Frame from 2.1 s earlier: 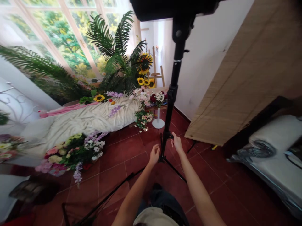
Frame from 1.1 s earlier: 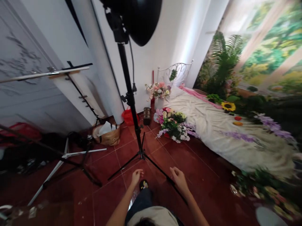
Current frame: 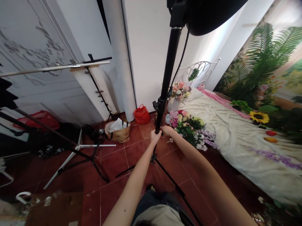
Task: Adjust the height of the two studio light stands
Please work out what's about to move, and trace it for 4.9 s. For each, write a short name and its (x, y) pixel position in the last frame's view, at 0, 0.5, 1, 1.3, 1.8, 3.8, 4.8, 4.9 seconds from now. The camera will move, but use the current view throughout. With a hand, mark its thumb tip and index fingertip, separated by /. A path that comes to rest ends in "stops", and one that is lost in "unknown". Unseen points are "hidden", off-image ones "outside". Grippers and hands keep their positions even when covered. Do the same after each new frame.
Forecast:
light stand with round black reflector lamp: (161, 107) (160, 105) (159, 107) (160, 105) (159, 105) (159, 123) stops
left hand: (161, 131)/(160, 133) (162, 130)/(161, 132) (162, 130)/(160, 132) (162, 130)/(161, 132) (161, 130)/(160, 133) (162, 137)/(160, 134) stops

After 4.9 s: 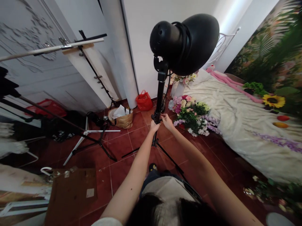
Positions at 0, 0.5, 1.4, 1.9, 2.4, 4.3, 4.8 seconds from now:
light stand with round black reflector lamp: (158, 109) (159, 108) (159, 108) (159, 106) (158, 109) outside outside

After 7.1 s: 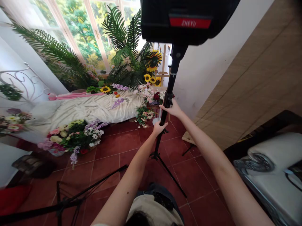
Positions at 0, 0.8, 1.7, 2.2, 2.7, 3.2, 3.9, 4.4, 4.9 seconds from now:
light stand with black ZHEYU LED light: (168, 102) (164, 117) (163, 118) (163, 118) (164, 118) (163, 118) (164, 118) (163, 121) (162, 131)
left hand: (168, 123)/(165, 124) (168, 125)/(165, 123) (167, 125)/(165, 125) (167, 125)/(165, 125) (167, 125)/(165, 125) (167, 124)/(165, 124) (167, 125)/(165, 124) (151, 147)/(150, 148) (88, 218)/(88, 222)
right hand: (161, 105)/(165, 101) (161, 126)/(164, 120) (169, 130)/(170, 130) (168, 133)/(167, 133) (168, 130)/(167, 136) (166, 133)/(171, 133) (167, 132)/(168, 133) (167, 132)/(168, 134) (155, 147)/(158, 149)

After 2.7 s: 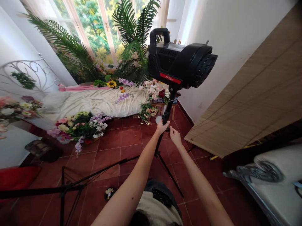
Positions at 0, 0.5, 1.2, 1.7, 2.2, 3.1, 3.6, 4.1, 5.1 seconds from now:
light stand with black ZHEYU LED light: (167, 115) (166, 115) (167, 115) (166, 118) (164, 127) hidden hidden hidden hidden
left hand: (170, 122)/(168, 122) (170, 121)/(168, 121) (170, 122)/(168, 121) (151, 143)/(150, 143) (87, 202)/(87, 205) outside outside outside outside
right hand: (170, 127)/(168, 133) (168, 130)/(173, 130) (169, 129)/(170, 130) (169, 129)/(170, 131) (156, 143)/(158, 146) outside outside outside outside

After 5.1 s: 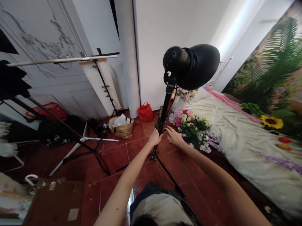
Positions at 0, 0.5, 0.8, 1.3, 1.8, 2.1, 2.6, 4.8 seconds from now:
light stand with round black reflector lamp: (162, 118) (163, 119) (162, 117) (163, 105) (167, 92) (168, 88) (168, 87) (169, 96)
right hand: (169, 137)/(165, 129) (160, 134)/(162, 127) (156, 127)/(158, 126) (156, 116)/(159, 117) (158, 97)/(163, 100) (162, 102)/(166, 95) (166, 129)/(163, 127) unknown

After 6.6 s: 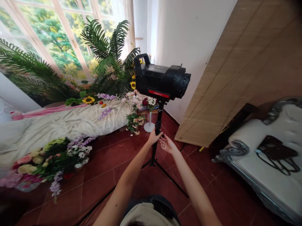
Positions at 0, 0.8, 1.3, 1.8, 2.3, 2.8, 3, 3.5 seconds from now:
light stand with black ZHEYU LED light: (159, 123) (158, 124) (159, 123) (160, 116) (163, 95) (164, 99) stops
right hand: (165, 135)/(162, 138) (166, 132)/(165, 130) (153, 127)/(156, 127) (152, 120)/(156, 120) (152, 100)/(156, 102) (162, 122)/(165, 118) (162, 134)/(164, 131) (164, 134)/(163, 139)

